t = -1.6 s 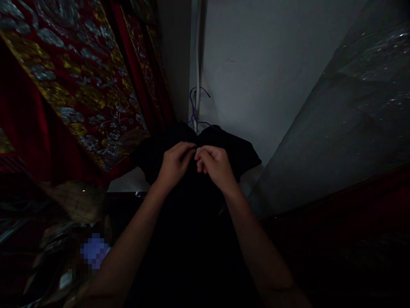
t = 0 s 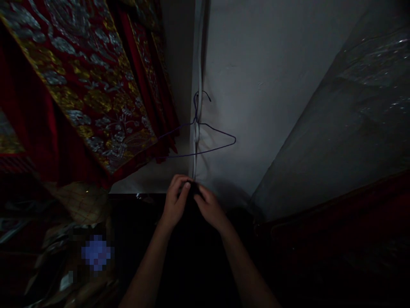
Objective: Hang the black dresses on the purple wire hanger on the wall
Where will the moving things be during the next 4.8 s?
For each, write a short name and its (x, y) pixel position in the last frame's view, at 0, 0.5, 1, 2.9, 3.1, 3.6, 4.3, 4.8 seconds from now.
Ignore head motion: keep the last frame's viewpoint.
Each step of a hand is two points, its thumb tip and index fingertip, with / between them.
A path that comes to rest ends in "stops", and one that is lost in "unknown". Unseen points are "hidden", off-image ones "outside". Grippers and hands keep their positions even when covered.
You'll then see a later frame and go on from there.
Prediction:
black dress: (193, 244) (190, 228) (202, 229) (200, 202) (198, 196) (184, 211) (192, 198) (191, 206)
purple wire hanger: (195, 133) (195, 133) (211, 134) (201, 123) (194, 118) (184, 150) (206, 116) (205, 128)
left hand: (191, 185)/(194, 182) (173, 198)/(171, 202) (166, 168)/(172, 168) (169, 136)/(170, 136) (169, 131)/(173, 130) (197, 140)/(202, 146) (165, 164)/(169, 164) (178, 192)/(178, 191)
right hand: (193, 194)/(186, 188) (209, 154)/(208, 158) (227, 153)/(232, 159) (249, 142)/(234, 147) (272, 120)/(241, 131) (199, 185)/(206, 149) (222, 153)/(234, 127) (197, 195)/(201, 201)

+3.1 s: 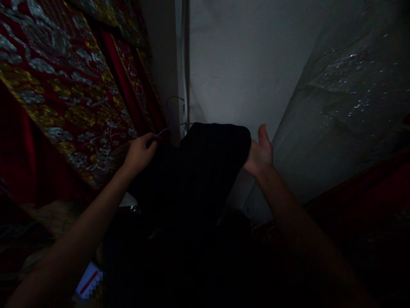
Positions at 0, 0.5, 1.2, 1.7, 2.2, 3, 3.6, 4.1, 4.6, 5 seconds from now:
black dress: (189, 205) (175, 223) (184, 208) (184, 215) (185, 216) (189, 213) (188, 225) (182, 228) (187, 258) (191, 245)
purple wire hanger: (177, 130) (164, 164) (189, 127) (188, 140) stops
left hand: (157, 141)/(162, 140) (183, 150)/(190, 155) (155, 174)/(160, 173) (170, 203)/(171, 201) (181, 221)/(175, 209) (200, 222)/(200, 223) (178, 148)/(180, 149) (147, 193)/(149, 193) (187, 196)/(189, 191) (177, 217)/(176, 210)
right hand: (251, 128)/(226, 138) (191, 193)/(196, 157) (212, 160)/(221, 135) (190, 203)/(194, 210) (192, 215)/(193, 230) (195, 151)/(195, 162) (194, 167)/(194, 176) (195, 200)/(197, 211) (189, 208)/(189, 213) (202, 165)/(197, 165)

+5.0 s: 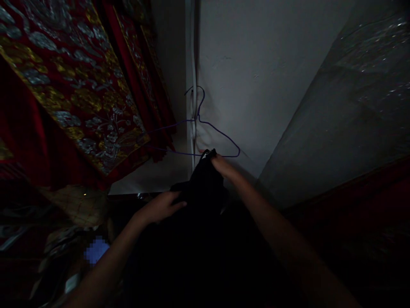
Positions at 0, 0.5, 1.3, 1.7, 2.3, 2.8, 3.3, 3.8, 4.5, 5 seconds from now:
black dress: (199, 231) (197, 222) (206, 214) (205, 211) (200, 227) (182, 224) (192, 197) (201, 209) (195, 216) (193, 212)
purple wire hanger: (197, 130) (208, 127) (197, 123) (200, 124) (165, 145) (151, 167) (191, 99) (190, 125) stops
left hand: (185, 205)/(184, 198) (160, 154)/(162, 155) (164, 129)/(163, 129) (158, 139)/(160, 138) (174, 144)/(188, 144) (162, 167)/(150, 180) (176, 165)/(181, 156) (193, 201)/(188, 192) (195, 210)/(196, 207) (188, 198)/(192, 192)
right hand: (210, 155)/(204, 155) (225, 154)/(231, 163) (246, 135)/(242, 140) unknown

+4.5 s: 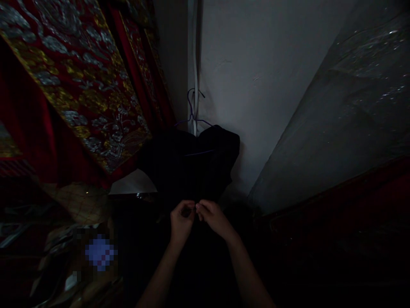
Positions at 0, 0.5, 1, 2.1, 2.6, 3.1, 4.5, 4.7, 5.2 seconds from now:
black dress: (195, 214) (193, 209) (191, 212) (192, 244) (191, 224) (196, 219) (198, 205) (201, 194) (189, 217)
purple wire hanger: (193, 126) (193, 126) (193, 126) (193, 126) (193, 126) (195, 125) (192, 122) (190, 113) (182, 151)
left hand: (195, 209)/(196, 205) (188, 196)/(192, 191) (190, 132)/(190, 135) (195, 182)/(198, 181) (175, 200)/(179, 199) (156, 148)/(156, 155) (170, 129)/(169, 132) (170, 126)/(167, 131) (200, 145)/(201, 154)
right hand: (196, 204)/(198, 214) (199, 136)/(198, 145) (198, 147)/(197, 155) (191, 195)/(186, 195) (208, 153)/(203, 150) (212, 151)/(217, 158) (265, 117)/(242, 125) (273, 106)/(238, 122) (200, 178)/(200, 146)

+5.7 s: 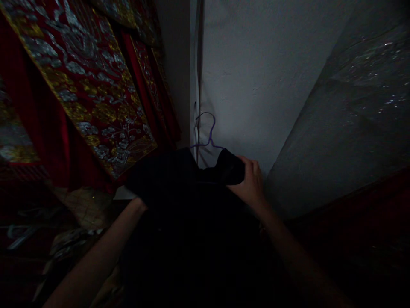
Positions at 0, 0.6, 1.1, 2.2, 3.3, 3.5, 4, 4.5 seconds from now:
black dress: (192, 222) (196, 217) (192, 216) (196, 217) (196, 217) (190, 208) (197, 238) (207, 246)
purple wire hanger: (209, 150) (200, 133) stops
left hand: (168, 167)/(178, 174) (185, 201)/(180, 196) (181, 204)/(172, 197) (196, 215)/(193, 205) (190, 143)/(191, 144) (141, 146)/(140, 151) (181, 184)/(181, 185) unknown
right hand: (227, 179)/(237, 157) (218, 174)/(229, 152) (199, 202)/(204, 217) (195, 212)/(195, 223) (203, 167)/(201, 175) (207, 180)/(206, 189) (194, 202)/(197, 192) (209, 194)/(213, 197)

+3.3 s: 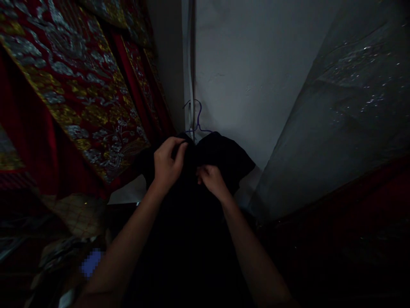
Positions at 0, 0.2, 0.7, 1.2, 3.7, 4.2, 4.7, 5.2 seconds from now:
black dress: (192, 218) (186, 210) (194, 240) (203, 248) (204, 217) (210, 213) (168, 232) (185, 206)
purple wire hanger: (197, 133) (197, 133) (197, 133) (197, 133) (196, 135) (211, 121) (176, 176) (177, 122)
left hand: (184, 144)/(185, 145) (134, 148)/(133, 153) (176, 185)/(176, 187) unknown
right hand: (198, 168)/(197, 176) (202, 181)/(202, 190) (190, 203)/(192, 193) (205, 195)/(209, 197) unknown

